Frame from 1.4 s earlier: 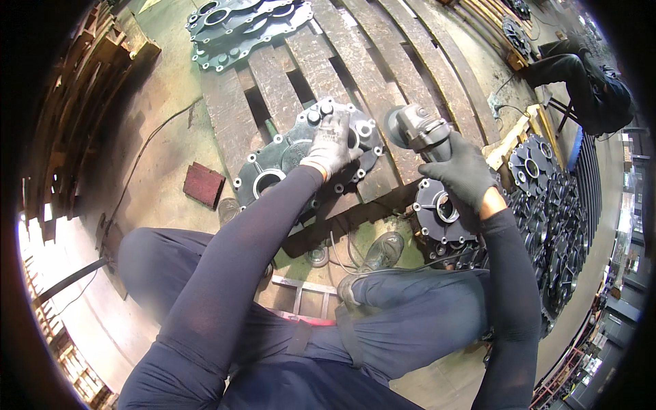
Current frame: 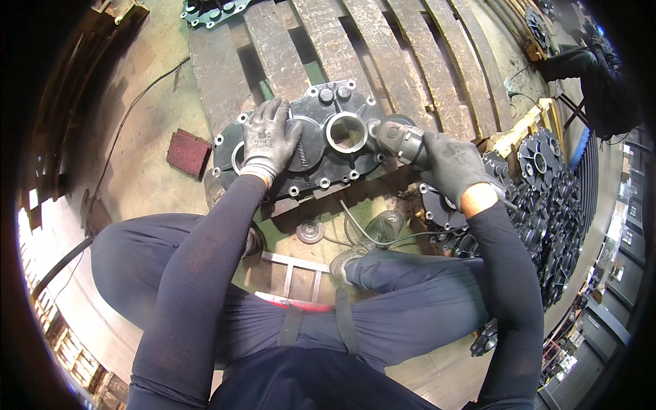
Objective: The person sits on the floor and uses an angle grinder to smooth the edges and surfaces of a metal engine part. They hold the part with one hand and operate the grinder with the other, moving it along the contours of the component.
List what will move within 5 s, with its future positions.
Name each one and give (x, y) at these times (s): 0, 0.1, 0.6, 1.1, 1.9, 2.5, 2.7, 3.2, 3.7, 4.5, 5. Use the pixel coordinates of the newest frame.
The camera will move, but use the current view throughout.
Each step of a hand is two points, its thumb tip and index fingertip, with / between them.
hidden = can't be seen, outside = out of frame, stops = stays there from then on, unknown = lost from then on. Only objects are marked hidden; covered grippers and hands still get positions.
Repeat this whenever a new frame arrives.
angle grinder: (430, 156) (438, 157) (424, 141) (449, 174) (428, 184) (440, 169) (434, 167) (447, 158) (443, 171) (401, 182) (409, 167)
left hand: (297, 125)/(285, 101) (297, 125)/(284, 101) (298, 127)/(285, 102) (299, 126)/(285, 102) (301, 125)/(286, 102) (299, 125)/(285, 101) (299, 125)/(284, 102) (298, 125)/(284, 101) (294, 112)/(280, 94) (421, 240)/(381, 210) (410, 278)/(389, 249)
right hand: (426, 171)/(430, 142) (431, 168)/(439, 141) (410, 152)/(421, 128) (427, 170)/(440, 159) (408, 159)/(412, 172) (427, 179)/(442, 154) (424, 182)/(430, 147) (438, 167)/(442, 142) (421, 160)/(434, 147) (403, 137)/(388, 142) (379, 145)/(387, 142)

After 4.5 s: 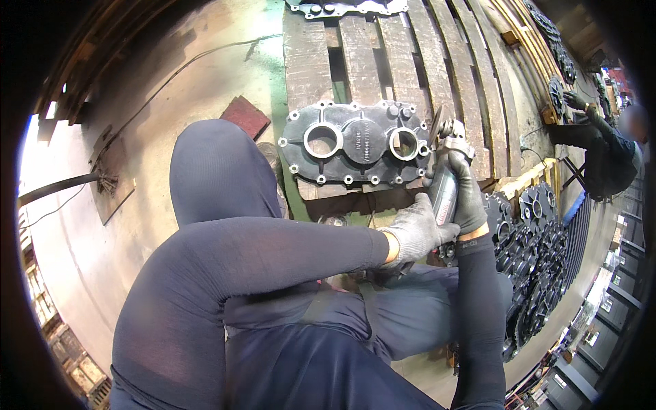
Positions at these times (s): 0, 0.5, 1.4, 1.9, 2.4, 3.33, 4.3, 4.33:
angle grinder: (444, 187) (451, 177) (434, 158) (453, 188) (443, 171) (406, 200) (448, 192) (450, 193)
left hand: (454, 231)/(420, 208) (440, 262)/(424, 239) (402, 270)/(401, 260) (400, 272)/(400, 263) (402, 263)/(400, 254) (393, 275)/(390, 272) (399, 260)/(398, 251) (398, 260)/(397, 251)
right hand: (454, 153)/(437, 157) (435, 155)/(436, 157) (420, 168)/(434, 144) (449, 200)/(453, 173) (423, 163)/(435, 150) (406, 189)/(399, 196) (444, 205)/(449, 169) (446, 204)/(451, 170)

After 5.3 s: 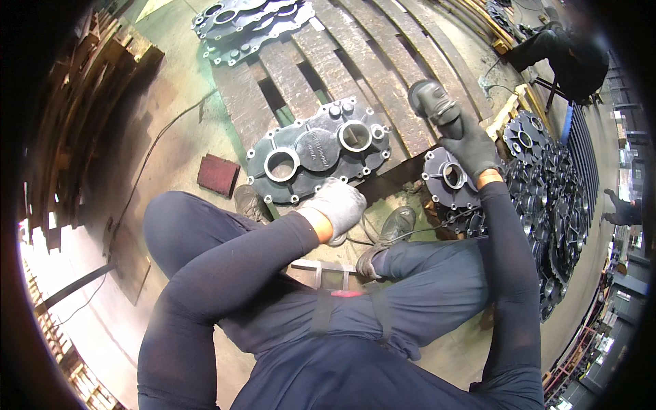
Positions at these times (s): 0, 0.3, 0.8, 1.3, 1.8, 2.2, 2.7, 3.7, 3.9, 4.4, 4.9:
angle grinder: (453, 133) (500, 133) (468, 106) (482, 123) (473, 120) (474, 116) (468, 119) (445, 119) (430, 132) (382, 150) (381, 142)
dark metal engine cover: (318, 151) (318, 151) (318, 151) (313, 173) (350, 133) (323, 97) (325, 93) (329, 131) (330, 139) stops
left hand: (352, 209)/(348, 207) (336, 179)/(346, 156) (340, 166)/(343, 143) (343, 197)/(354, 178) (347, 144)/(370, 122) (349, 71)/(350, 60) (316, 123)/(318, 103) (341, 166)/(328, 153) (314, 139)/(299, 130) (248, 30)/(239, 48) (242, 55)/(229, 69)
right hand: (447, 140)/(459, 114) (489, 109)/(492, 103) (465, 81)/(466, 86) (483, 93)/(481, 96) (471, 88)/(470, 93) (468, 85)/(471, 89) (457, 90)/(458, 95) (426, 102)/(431, 98) (410, 122)/(415, 113) (359, 157)/(372, 134) (361, 150)/(373, 128)

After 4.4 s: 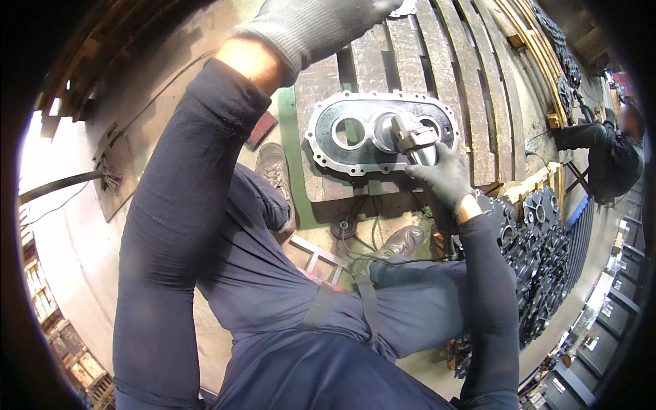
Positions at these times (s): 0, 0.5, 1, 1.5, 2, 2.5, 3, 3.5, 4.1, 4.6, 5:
angle grinder: (430, 170) (432, 162) (472, 182) (461, 181) (455, 172) (447, 162) (454, 163) (452, 153) (441, 164) (433, 161) (426, 158)
left hand: outside/(366, 7) (381, 18)/(348, 22) (403, 26)/(360, 28) (407, 42)/(370, 41) (411, 38)/(382, 28) (406, 37)/(377, 35) (387, 42)/(367, 40) (396, 42)/(375, 41) (394, 49)/(371, 47) (386, 44)/(365, 44) (374, 41)/(354, 42)
right hand: (409, 168)/(426, 150) (412, 162)/(429, 145) (460, 161)/(466, 158) (448, 160)/(452, 159) (441, 154)/(446, 154) (432, 151)/(444, 143) (439, 164)/(453, 149) (441, 158)/(455, 140) (424, 151)/(427, 145) (414, 144)/(421, 142) (401, 145)/(414, 130)

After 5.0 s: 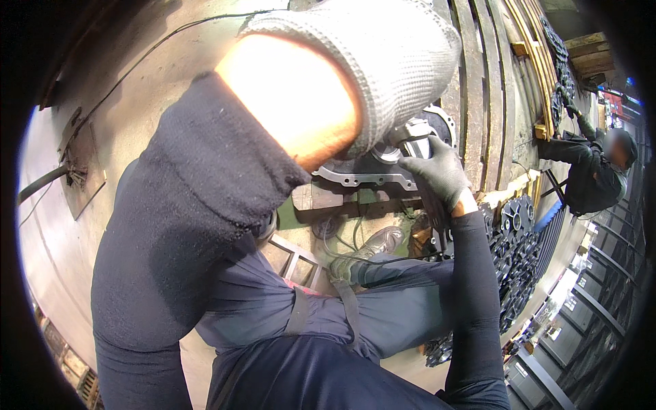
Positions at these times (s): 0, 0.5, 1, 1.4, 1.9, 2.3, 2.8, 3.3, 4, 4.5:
angle grinder: (425, 174) (420, 162) (422, 153) (416, 181) (403, 187) (403, 197) (392, 186) (387, 182) (418, 175) (410, 182)
left hand: (434, 76)/(402, 62) (413, 71)/(383, 58) (410, 66)/(380, 55) (405, 67)/(375, 57) (393, 59)/(365, 53) (381, 57)/(354, 52) (379, 61)/(353, 57) (390, 71)/(364, 65) unknown
right hand: (402, 159)/(415, 140) (406, 174)/(422, 154) (410, 164)/(426, 140) (393, 168)/(402, 153) (377, 166)/(390, 150) (365, 169)/(377, 143) (387, 190)/(394, 157) (379, 189)/(385, 148) (422, 193)/(429, 161) (405, 195)/(416, 160)

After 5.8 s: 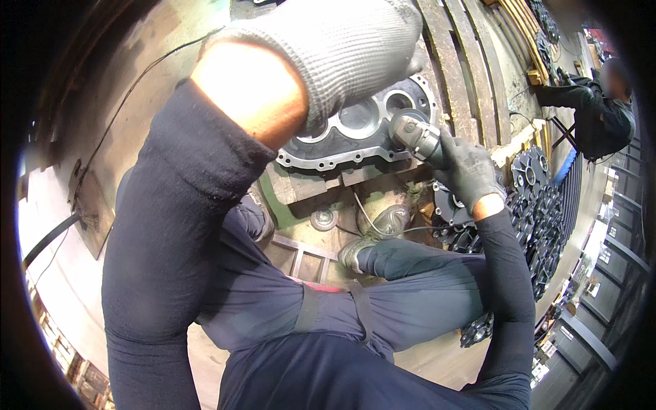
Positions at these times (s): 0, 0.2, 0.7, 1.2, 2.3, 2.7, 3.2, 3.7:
angle grinder: (439, 154) (433, 156) (439, 145) (446, 151) (463, 138) (447, 144) (442, 154) (447, 180)
left hand: (413, 54)/(380, 48) (403, 57)/(378, 54) (422, 62)/(389, 58) (424, 72)/(393, 46) (430, 79)/(401, 60) (434, 78)/(404, 61) (431, 72)/(400, 50) (430, 73)/(400, 50)
right hand: (438, 166)/(443, 133) (431, 171)/(432, 132) (436, 155)/(436, 121) (441, 160)/(443, 126) (459, 152)/(466, 120) (433, 147)/(444, 130) (428, 142)/(436, 131) (442, 161)/(434, 162)

